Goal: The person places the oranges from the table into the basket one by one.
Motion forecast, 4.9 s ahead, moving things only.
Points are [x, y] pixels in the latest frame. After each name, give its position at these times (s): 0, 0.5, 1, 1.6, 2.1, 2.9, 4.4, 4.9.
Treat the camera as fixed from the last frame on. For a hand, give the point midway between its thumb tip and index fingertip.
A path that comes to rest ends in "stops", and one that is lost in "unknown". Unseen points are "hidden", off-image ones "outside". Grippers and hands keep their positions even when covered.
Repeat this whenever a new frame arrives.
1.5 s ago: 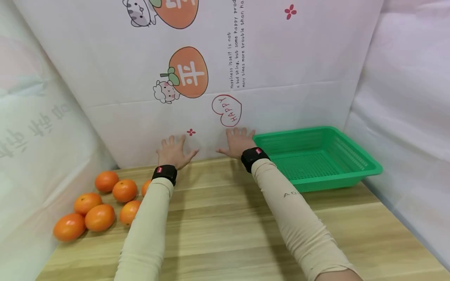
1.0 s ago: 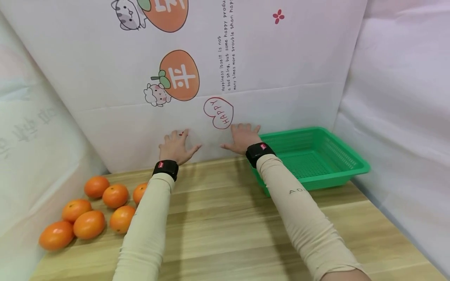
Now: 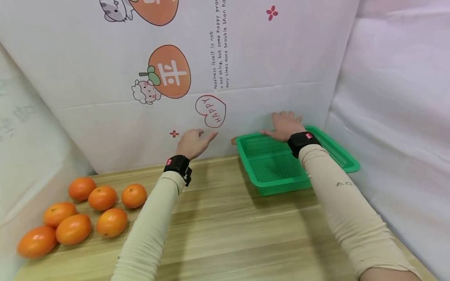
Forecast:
green plastic basket: [294, 160] [294, 160] [294, 160] [294, 160] [294, 160] [292, 158] [282, 160] [275, 161]
left hand: [214, 132] [219, 130] [233, 137] [242, 148] [259, 154] [255, 162] [245, 161] [238, 160]
right hand: [272, 123] [297, 125] [318, 130] [338, 146] [335, 153] [339, 157] [329, 159] [323, 158]

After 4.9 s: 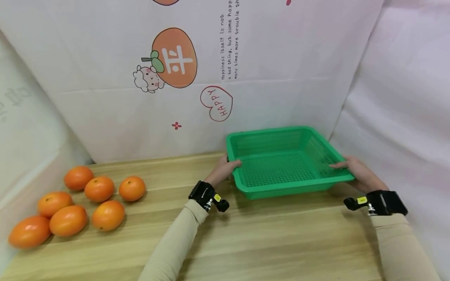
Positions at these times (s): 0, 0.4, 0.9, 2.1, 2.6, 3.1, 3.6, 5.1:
green plastic basket: [285, 162] [281, 162] [278, 162] [256, 162] [247, 165] [234, 165] [226, 165] [208, 166]
left hand: [244, 158] [238, 157] [236, 157] [214, 161] [204, 163] [193, 164] [185, 163] [169, 161]
right hand: [335, 160] [330, 159] [327, 158] [302, 158] [293, 160] [281, 160] [273, 160] [257, 162]

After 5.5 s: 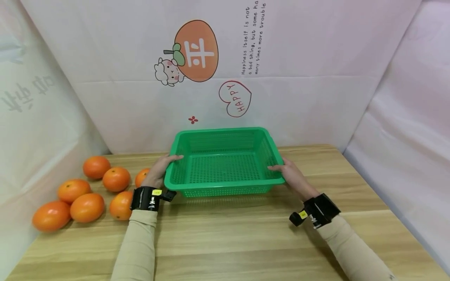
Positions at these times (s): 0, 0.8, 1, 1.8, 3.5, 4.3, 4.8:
left hand: [185, 153] [178, 150] [167, 145] [161, 146] unknown

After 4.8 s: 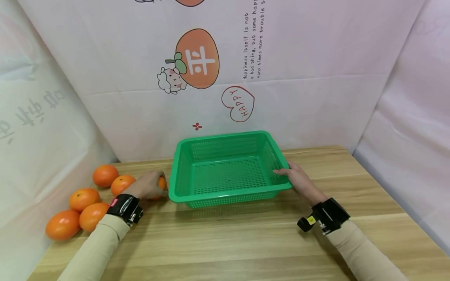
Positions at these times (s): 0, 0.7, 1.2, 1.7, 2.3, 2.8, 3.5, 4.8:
orange: [156, 187] [157, 187] [157, 186] [150, 171] [154, 154] [170, 148] [191, 146] [219, 149]
left hand: [171, 190] [171, 190] [170, 189] [162, 174] [166, 161] [182, 153] [204, 151] [229, 154]

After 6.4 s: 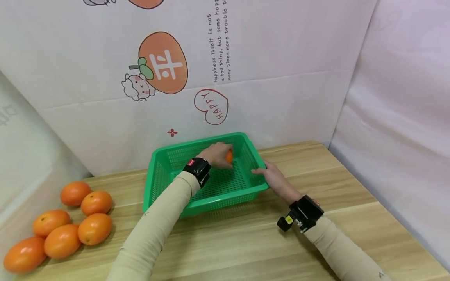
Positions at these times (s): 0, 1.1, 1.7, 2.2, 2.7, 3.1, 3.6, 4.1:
orange: [225, 157] [232, 160] [234, 160] [234, 160] [234, 159] [234, 159] [230, 160] [230, 160]
left hand: [237, 160] [244, 162] [246, 162] [246, 163] [246, 161] [245, 159] [240, 153] [231, 149]

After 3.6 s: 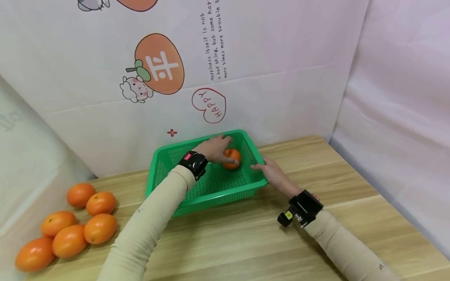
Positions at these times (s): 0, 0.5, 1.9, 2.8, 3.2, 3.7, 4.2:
left hand: [239, 151] [229, 147] [169, 144] [127, 181] [119, 200] [112, 216] [118, 229]

